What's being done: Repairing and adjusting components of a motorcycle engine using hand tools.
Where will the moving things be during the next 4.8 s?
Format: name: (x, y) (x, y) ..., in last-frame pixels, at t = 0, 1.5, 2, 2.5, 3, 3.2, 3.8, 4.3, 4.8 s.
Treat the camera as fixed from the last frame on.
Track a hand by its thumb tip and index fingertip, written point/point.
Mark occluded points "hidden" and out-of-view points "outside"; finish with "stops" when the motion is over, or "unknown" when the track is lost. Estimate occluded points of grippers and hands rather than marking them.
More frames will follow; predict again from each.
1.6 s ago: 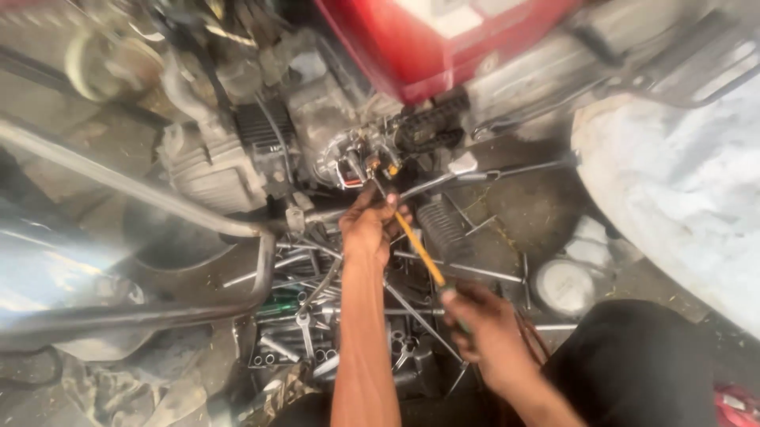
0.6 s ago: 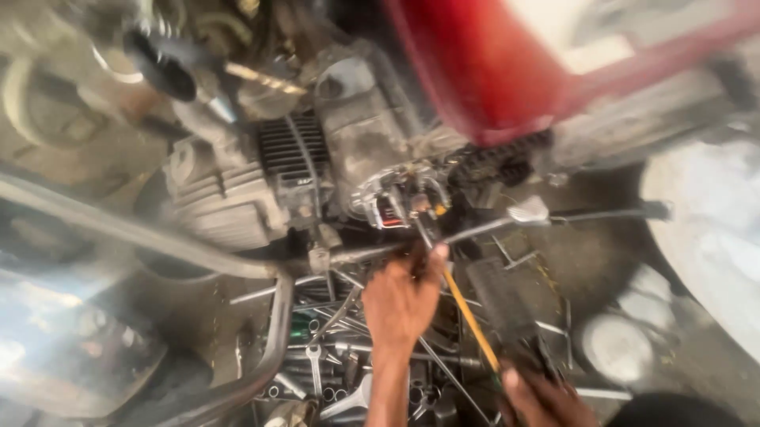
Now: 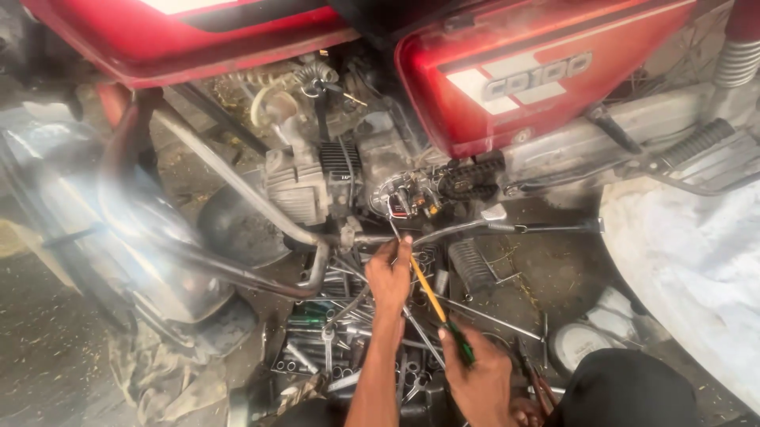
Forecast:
long yellow screwdriver with green handle: (429, 292) (435, 298) (420, 290) (418, 293) (424, 294) (434, 293) (443, 292) (437, 287) (444, 289)
left hand: (406, 239)/(401, 240) (409, 232)/(412, 242) (400, 234)/(407, 248) (398, 234)/(399, 244) (400, 233)/(404, 248) (417, 241)/(408, 248) (430, 247)/(418, 255) stops
right hand: (446, 335)/(454, 315) (460, 336)/(465, 328) (435, 327)/(438, 304) (438, 327)/(437, 323) (445, 323)/(438, 319) (452, 324)/(450, 315) (457, 333)/(465, 315) (448, 328)/(460, 311) (472, 322)/(460, 318)

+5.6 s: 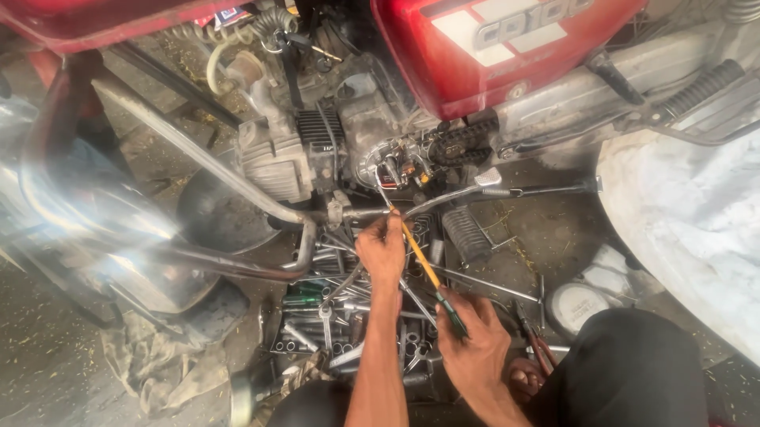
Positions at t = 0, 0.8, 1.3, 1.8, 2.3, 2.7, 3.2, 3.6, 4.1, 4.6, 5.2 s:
long yellow screwdriver with green handle: (423, 260) (421, 266) (422, 268) (420, 265) (416, 273) (435, 298) (461, 331) stops
small black stator coil: hidden hidden hidden hidden hidden (432, 168) (411, 173) (412, 173) (400, 169) (385, 169) (388, 166)
left hand: (394, 213)/(402, 220) (393, 212)/(397, 218) (396, 213)/(397, 217) (396, 211)/(396, 217) (399, 218)/(399, 224) (427, 267)/(422, 272) (428, 255)/(410, 253) (380, 194)/(378, 187) (383, 185)/(374, 175) (373, 174)/(369, 169) (378, 165)/(358, 157)
right hand: (441, 310)/(446, 286) (433, 309)/(443, 288) (441, 303)/(439, 295) (442, 299)/(437, 294) (433, 304)/(428, 304) (432, 170)/(429, 157) (407, 177)/(412, 163) (405, 175)/(408, 158) (398, 173)/(395, 153) (389, 173)/(382, 153) (406, 172)/(409, 158)

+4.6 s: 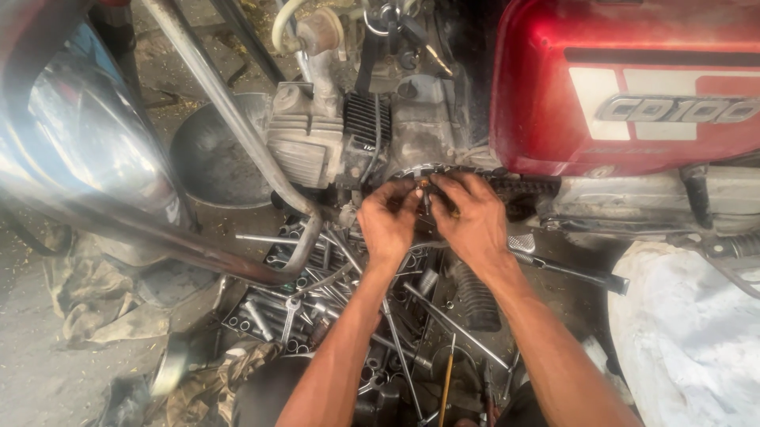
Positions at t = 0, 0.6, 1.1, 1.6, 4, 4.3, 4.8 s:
small black stator coil: (432, 192) (435, 190) (438, 188) (436, 190) hidden (432, 184) (459, 184)
left hand: (416, 192)/(412, 184) (429, 186)/(409, 169) (427, 188)/(412, 170) (424, 191)/(417, 178) (120, 382)/(135, 379) (283, 420)/(304, 397) (449, 218)/(451, 218)
right hand: (435, 199)/(436, 175) (450, 201)/(459, 188) (454, 196)/(457, 187) (451, 202)/(454, 193) (448, 187)/(451, 184) (438, 181)/(441, 166) (472, 228)/(465, 207)

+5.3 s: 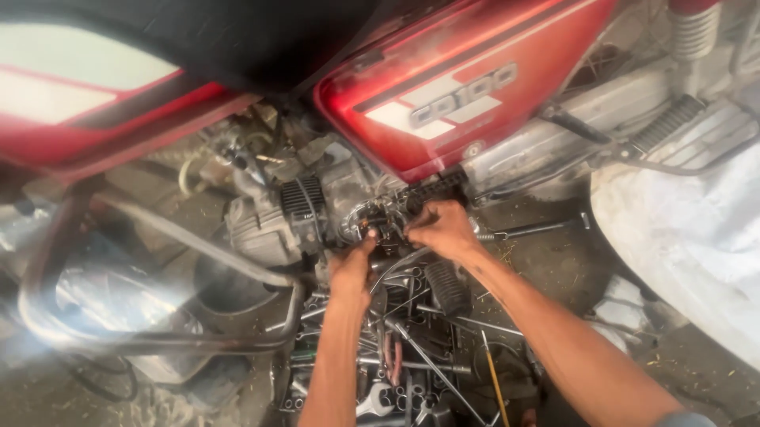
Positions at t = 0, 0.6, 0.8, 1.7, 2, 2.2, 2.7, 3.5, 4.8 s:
left hand: (373, 236)/(369, 242) (369, 217)/(365, 230) (369, 215)/(359, 236) (374, 217)/(374, 233) (377, 216)/(375, 232) (380, 224)/(378, 235) (356, 242)/(356, 236) (371, 237)/(367, 231) (372, 235)/(359, 227)
right hand: (411, 236)/(413, 229) (406, 234)/(406, 232) (405, 234)/(405, 231) (404, 231)/(403, 220) (406, 231)/(402, 217) (403, 231)/(401, 217) (397, 228)/(395, 211) (398, 229)/(394, 213) (445, 417)/(444, 399)

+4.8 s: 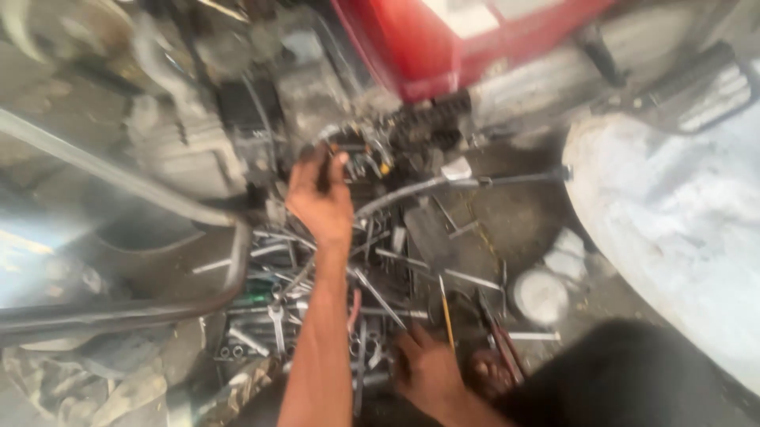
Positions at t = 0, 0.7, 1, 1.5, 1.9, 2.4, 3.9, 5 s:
long yellow screwdriver with green handle: (449, 330) (424, 306) (412, 294) (379, 263) (371, 257) (369, 262) (362, 261) (411, 258)
small black stator coil: (351, 159) (333, 149) (329, 148) (331, 150) (332, 153) (334, 150) (340, 148) (347, 153)
left hand: (340, 152)/(323, 140) (327, 146)/(303, 132) (330, 148)/(306, 134) (329, 151)/(307, 135) (329, 153)/(309, 136) (332, 152)/(310, 134) (336, 151)/(311, 135) (343, 151)/(316, 134)

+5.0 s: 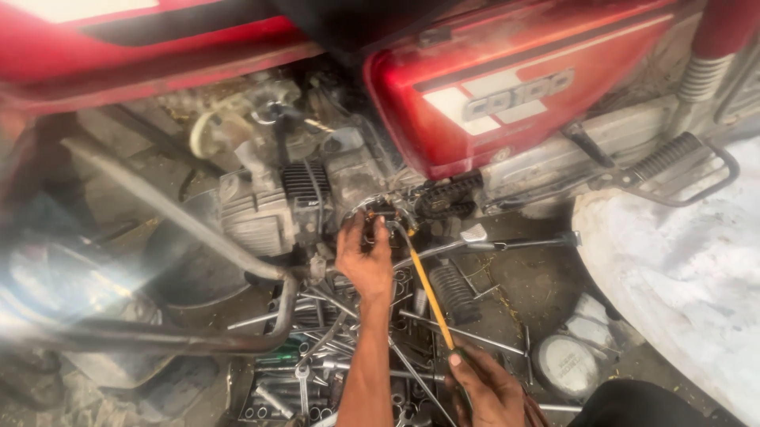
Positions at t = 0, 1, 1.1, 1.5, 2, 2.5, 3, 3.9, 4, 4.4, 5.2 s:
long yellow screwdriver with green handle: (435, 307) (434, 304) (435, 304) (433, 304) (432, 305) (432, 305) (430, 311) (434, 306) (435, 305) (438, 299) (441, 292)
small black stator coil: (382, 222) (386, 214) (386, 214) (385, 214) (385, 214) (388, 214) (387, 217) (388, 216) (389, 215) (394, 212) (384, 215)
left hand: (380, 221)/(359, 209) (383, 220)/(363, 210) (383, 220)/(364, 210) (384, 221)/(365, 210) (385, 225)/(376, 209) (399, 225)/(379, 209) (398, 225)/(378, 211) (399, 224)/(378, 208) (399, 224)/(379, 209) (402, 233)/(386, 217) (431, 266)/(420, 260)
right hand: (454, 354)/(454, 346) (449, 341)/(450, 333) (449, 341)/(450, 333) (449, 342)/(448, 334) (459, 342)/(443, 338) (461, 349)/(441, 343) (455, 351)/(444, 362) (464, 341)/(439, 362) (464, 337)/(443, 357) (470, 340)/(444, 352) (468, 338)/(456, 337)

